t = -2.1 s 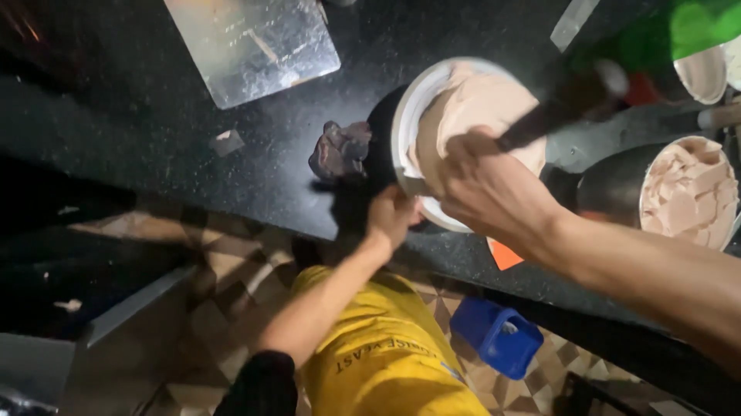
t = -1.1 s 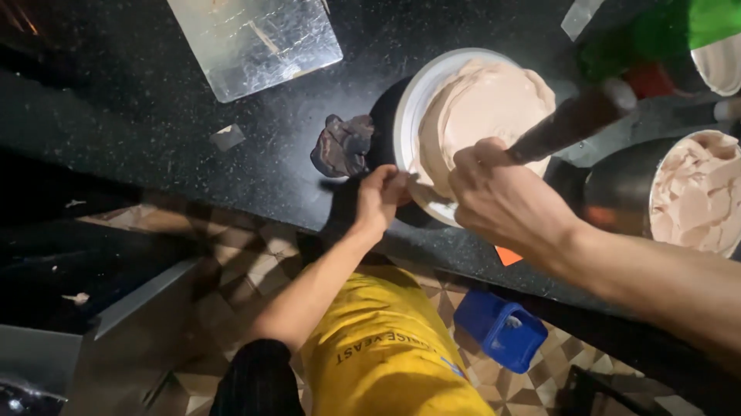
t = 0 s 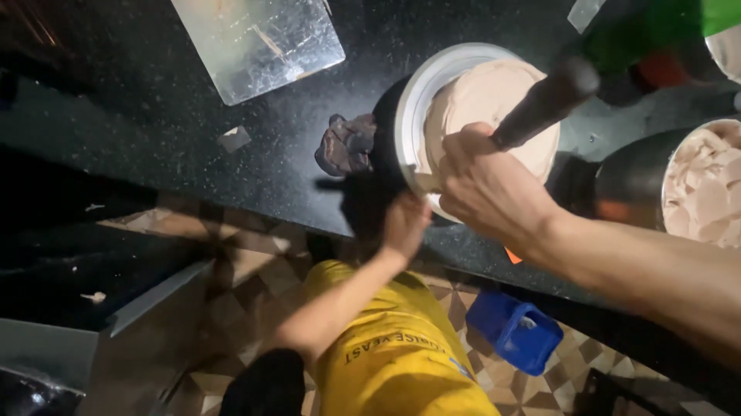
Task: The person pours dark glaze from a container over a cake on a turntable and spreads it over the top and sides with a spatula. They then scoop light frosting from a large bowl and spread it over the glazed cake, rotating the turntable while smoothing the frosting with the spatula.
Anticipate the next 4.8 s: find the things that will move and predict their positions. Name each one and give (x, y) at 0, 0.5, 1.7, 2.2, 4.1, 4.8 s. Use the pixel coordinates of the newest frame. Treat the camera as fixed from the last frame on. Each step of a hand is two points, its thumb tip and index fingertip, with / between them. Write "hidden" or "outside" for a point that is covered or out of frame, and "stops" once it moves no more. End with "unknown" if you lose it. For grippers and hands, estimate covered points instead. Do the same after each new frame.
icing spatula with dark handle: (489, 146) (491, 144) (505, 144) (542, 160) hidden hidden
left hand: (416, 191)/(415, 189) (400, 165)/(400, 157) (424, 190)/(423, 187) (378, 138)/(386, 139) outside (67, 155)/(35, 163)
right hand: (473, 190)/(486, 173) (481, 188)/(489, 168) (495, 188)/(498, 166) (511, 212)/(500, 199) (531, 108)/(526, 104) (615, 312)/(613, 305)

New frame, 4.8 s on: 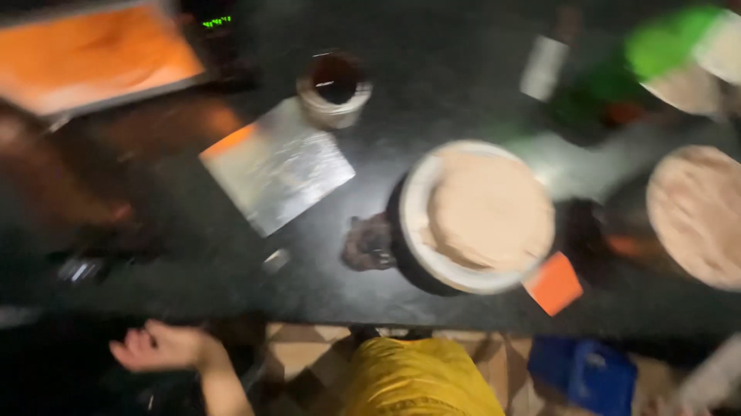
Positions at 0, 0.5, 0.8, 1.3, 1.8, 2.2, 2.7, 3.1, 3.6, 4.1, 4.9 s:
icing spatula with dark handle: hidden (587, 296) (570, 300) (557, 328) outside (740, 262) (496, 244) (493, 219) (500, 237) (511, 240) (491, 234)
round white cake turntable: (476, 216) (485, 225) (490, 221) (487, 218) (476, 214) (482, 218) (478, 220) (478, 218) (480, 217) (477, 219) (473, 217)
left hand: (151, 326)/(129, 339) (402, 209)/(409, 212) (424, 267)/(434, 264) (415, 260)/(423, 257) (421, 270)/(428, 270) (445, 274)/(450, 273) (447, 272)/(450, 271) (462, 282)/(463, 281) (422, 254)/(426, 253) (411, 261)/(421, 257) (443, 272)/(443, 268)
right hand: (669, 360)/(665, 351) (593, 312)/(586, 305) (580, 312)/(575, 304) (573, 331)/(572, 319) outside outside/(734, 267) (508, 269)/(492, 246) (482, 248)/(482, 236) (498, 278)/(495, 276) (502, 283)/(505, 275) (490, 265)/(484, 258)

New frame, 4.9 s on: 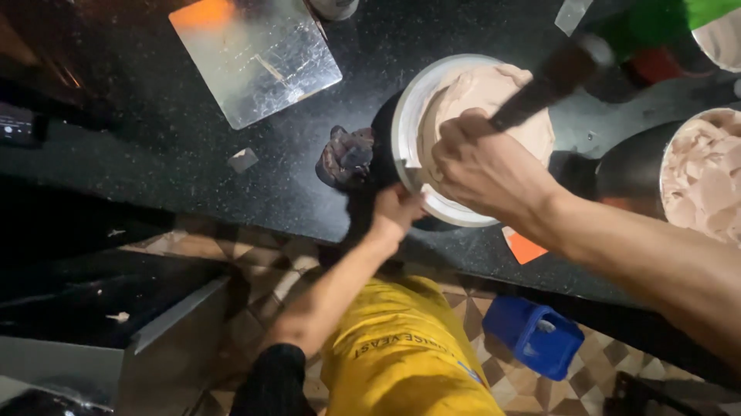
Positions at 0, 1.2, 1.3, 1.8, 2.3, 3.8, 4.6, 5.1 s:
icing spatula with dark handle: (491, 127) (510, 151) (506, 148) (504, 154) (488, 162) (504, 158) (705, 268) (656, 287)
round white cake turntable: (469, 140) (478, 142) (474, 140) (477, 138) (477, 137) (473, 141) (484, 138) (470, 137)
round frosted cake: (487, 129) (495, 129) (491, 127) (496, 129) (493, 131) (492, 130) (496, 130) (471, 128)
left hand: (424, 194)/(424, 191) (389, 155)/(389, 151) (418, 188)/(414, 177) (406, 172)/(405, 167) (406, 180)/(403, 171) (432, 207)/(428, 197) (392, 132)/(401, 138) (417, 59)/(405, 76)
right hand: (481, 164)/(476, 155) (499, 193)/(500, 183) (493, 192)/(498, 182) (501, 197)/(503, 181) (473, 204)/(473, 174) (489, 208)/(504, 192) (700, 272)/(711, 260) (654, 298)/(648, 290)

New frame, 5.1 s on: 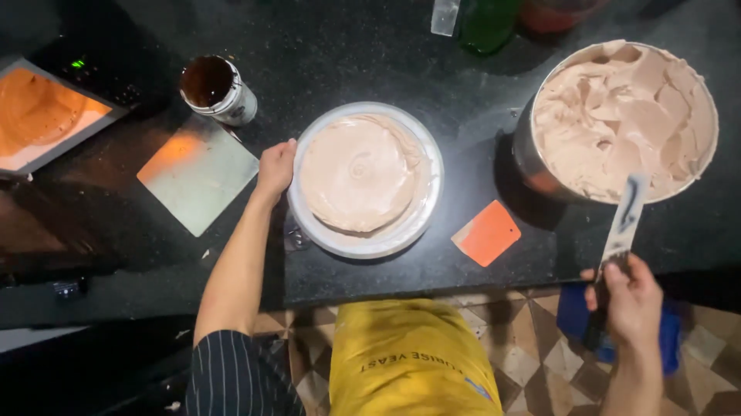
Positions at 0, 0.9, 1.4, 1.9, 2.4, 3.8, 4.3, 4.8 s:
icing spatula with dark handle: (614, 257) (456, 194) (441, 196) (615, 208) outside (457, 192) (654, 133) (612, 159)
round white cake turntable: (366, 180) (357, 163) (357, 163) (357, 163) (360, 178) (365, 181) stops
left hand: (293, 141)/(297, 155) (459, 256)/(467, 220) (440, 253)/(448, 217) (255, 165)/(251, 155) (298, 221)/(309, 226) (317, 230)/(331, 233) (333, 243)/(343, 245) (328, 239)/(340, 244)
right hand: (613, 271)/(610, 262) (459, 207)/(466, 191) (446, 209)/(451, 194) (612, 246)/(626, 221) outside (466, 237)/(467, 203) (664, 154)/(670, 146) (611, 155)/(605, 161)

